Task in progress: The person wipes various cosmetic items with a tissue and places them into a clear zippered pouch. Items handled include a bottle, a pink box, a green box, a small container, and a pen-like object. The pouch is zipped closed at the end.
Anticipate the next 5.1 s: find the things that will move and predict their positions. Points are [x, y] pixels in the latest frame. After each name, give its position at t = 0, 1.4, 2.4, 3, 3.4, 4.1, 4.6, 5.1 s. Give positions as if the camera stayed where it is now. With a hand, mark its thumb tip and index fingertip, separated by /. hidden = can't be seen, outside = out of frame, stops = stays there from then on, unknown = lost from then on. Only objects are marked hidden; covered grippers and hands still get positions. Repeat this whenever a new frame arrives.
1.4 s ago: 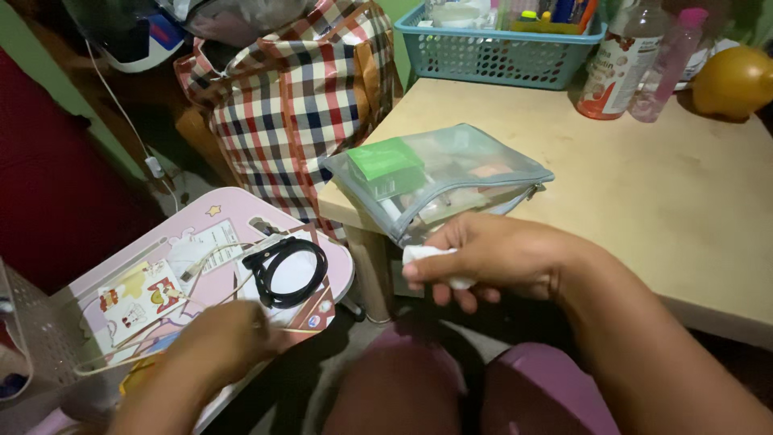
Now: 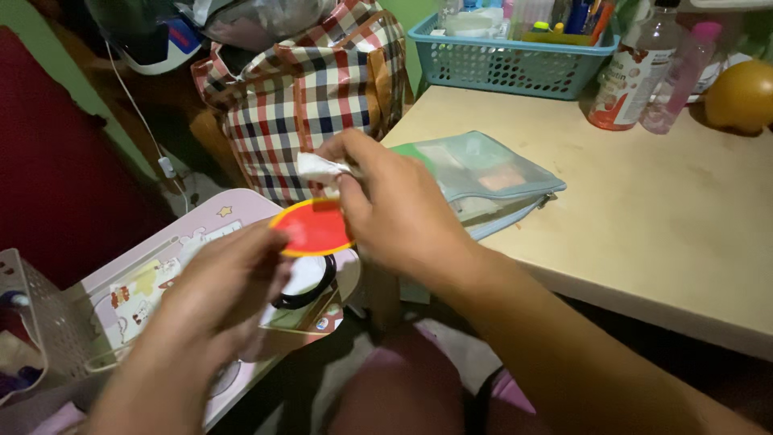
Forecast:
crumpled white tissue: [321, 169] hidden [574, 236] [502, 200] [467, 186] [488, 209] [505, 228] [552, 226]
red oval item with yellow rim: [314, 227] [397, 213] [524, 233] [481, 163] [453, 152] [448, 150] [464, 157] [464, 157]
clear zippered pouch with gray trim: [465, 181] [465, 181] [473, 174] [464, 178] [447, 170] [441, 175] [437, 186] [435, 186]
left hand: [275, 228]/[284, 238] [376, 208]/[386, 216] [459, 207]/[448, 191] [455, 183]/[444, 169] [451, 178]/[436, 165] [445, 205]/[439, 186] [394, 240]/[406, 196] [361, 234]/[344, 195]
right hand: [349, 183]/[331, 164] [407, 164]/[410, 212] [553, 219]/[557, 249] [500, 181]/[487, 188] [467, 170]/[456, 165] [468, 175]/[461, 173] [501, 213]/[488, 213] [538, 190]/[545, 208]

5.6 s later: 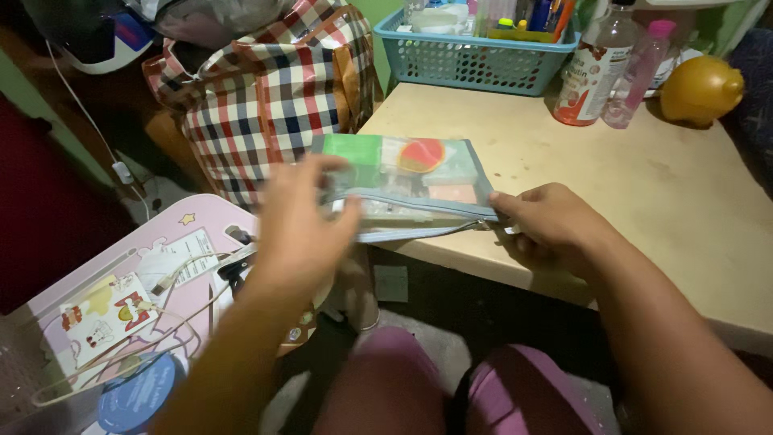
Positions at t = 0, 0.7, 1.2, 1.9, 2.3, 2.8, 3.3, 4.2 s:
crumpled white tissue: [512, 225] [503, 230] [505, 232] [505, 234] [511, 228] [515, 225] [541, 214] [533, 182]
clear zippered pouch with gray trim: [401, 184] [393, 190] [394, 187] [394, 190] [403, 188] [404, 181] [406, 185] [423, 159]
left hand: [356, 206]/[341, 173] [473, 232]/[476, 247] [476, 226]/[477, 240] [460, 228]/[472, 229] [407, 214]/[416, 213] [303, 217]/[315, 214] [279, 219]/[280, 232] [320, 166]/[331, 157]
right hand: [493, 197]/[498, 232] [481, 202]/[492, 234] [484, 202]/[487, 234] [482, 204]/[483, 233] [495, 200]/[499, 229] [502, 199]/[504, 227] [510, 208]/[520, 228] [526, 158]/[506, 167]

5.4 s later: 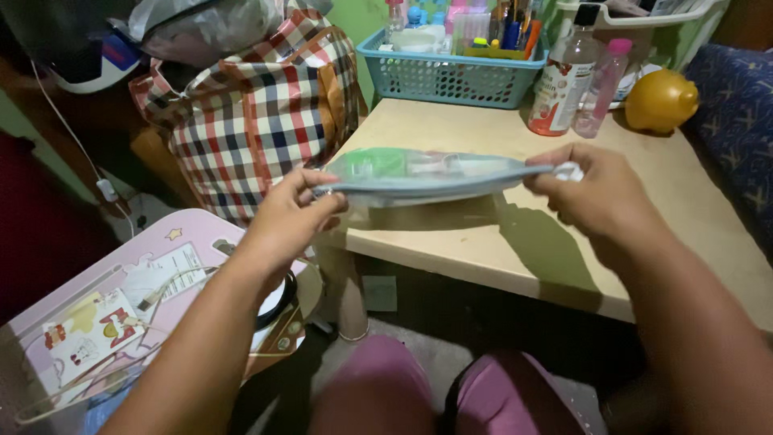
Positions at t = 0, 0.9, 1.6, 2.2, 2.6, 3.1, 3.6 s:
crumpled white tissue: [568, 173] [557, 192] [347, 221] [356, 248] [372, 203] [358, 164] [363, 175]
round blue container: [109, 410] [109, 410] [145, 393] [170, 352] [283, 225] [345, 191] [357, 198]
left hand: [338, 202]/[337, 188] [329, 260]/[315, 232] [179, 400]/[112, 407] [182, 350]/[132, 362] [270, 194]/[291, 226] [328, 162]/[365, 167] [340, 162]/[386, 172]
right hand: [533, 186]/[533, 175] [531, 205]/[544, 180] [352, 230]/[333, 216] [350, 255]/[333, 249] [364, 208]/[376, 190] [373, 186]/[365, 168] [386, 188]/[371, 171]

